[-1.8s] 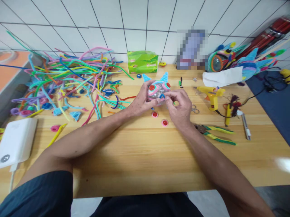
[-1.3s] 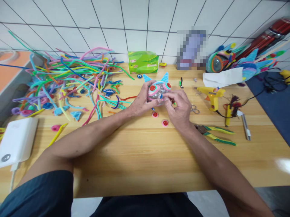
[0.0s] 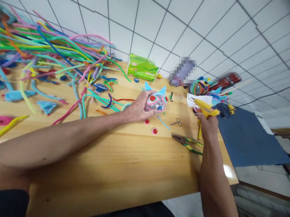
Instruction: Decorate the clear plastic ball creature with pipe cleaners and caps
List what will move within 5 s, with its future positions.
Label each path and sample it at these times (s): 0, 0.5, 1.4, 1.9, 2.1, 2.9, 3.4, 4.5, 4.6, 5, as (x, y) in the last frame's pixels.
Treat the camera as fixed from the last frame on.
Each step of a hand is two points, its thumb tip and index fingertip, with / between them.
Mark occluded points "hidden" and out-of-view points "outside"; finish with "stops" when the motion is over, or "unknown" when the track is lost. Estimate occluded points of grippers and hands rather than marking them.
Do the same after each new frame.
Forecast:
yellow hot glue gun: (206, 108) (187, 99) (182, 100) (182, 100) (182, 101) (181, 102) (183, 101) (179, 103) stops
right hand: (197, 112)/(197, 112) (182, 109)/(190, 111) (180, 106)/(185, 101) (183, 107)/(185, 102) (184, 108)/(185, 101) (186, 109)/(185, 101) (186, 109)/(186, 101) (185, 111)/(185, 104) stops

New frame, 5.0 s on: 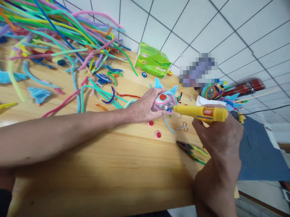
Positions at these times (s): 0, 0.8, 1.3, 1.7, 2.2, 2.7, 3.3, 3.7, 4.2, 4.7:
yellow hot glue gun: (204, 113) (209, 111) (207, 111) (209, 111) (207, 112) (210, 114) (206, 112) stops

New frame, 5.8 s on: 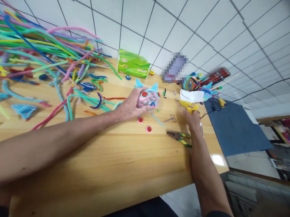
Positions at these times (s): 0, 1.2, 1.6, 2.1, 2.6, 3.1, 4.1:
small metal scissors: (171, 119) hidden (160, 108) (159, 107) stops

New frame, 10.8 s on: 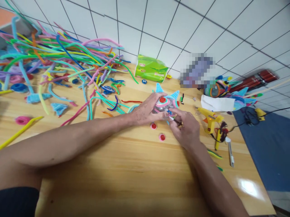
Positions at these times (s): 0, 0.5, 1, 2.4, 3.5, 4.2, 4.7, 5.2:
yellow hot glue gun: (212, 118) (212, 118) (212, 118) (212, 118) (215, 115) (195, 126) (191, 125) (191, 125)
small metal scissors: (174, 121) (178, 118) (178, 115) (195, 114) (189, 133) stops
left hand: (169, 117)/(169, 96) (169, 118)/(170, 97) (167, 113)/(167, 95) (163, 113)/(165, 94) (164, 117)/(165, 95) stops
right hand: (173, 119)/(167, 110) (176, 116)/(172, 112) (174, 114)/(176, 114) (189, 113)/(188, 115) (208, 118)/(207, 118) (186, 133)/(182, 130) (183, 132)/(179, 127) (184, 131)/(179, 129)

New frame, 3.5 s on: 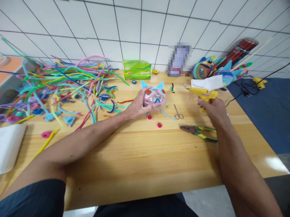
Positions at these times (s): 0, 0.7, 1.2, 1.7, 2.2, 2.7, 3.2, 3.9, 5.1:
yellow hot glue gun: (204, 95) (183, 107) (181, 108) (181, 108) (182, 108) (181, 108) (182, 108) (185, 107) (216, 92)
right hand: (198, 99)/(198, 99) (176, 115)/(174, 114) (175, 115)/(172, 113) (175, 115)/(173, 114) (175, 114)/(173, 114) (176, 114)/(174, 114) (175, 115)/(175, 115) (177, 114)/(176, 112) (203, 98)/(203, 96)

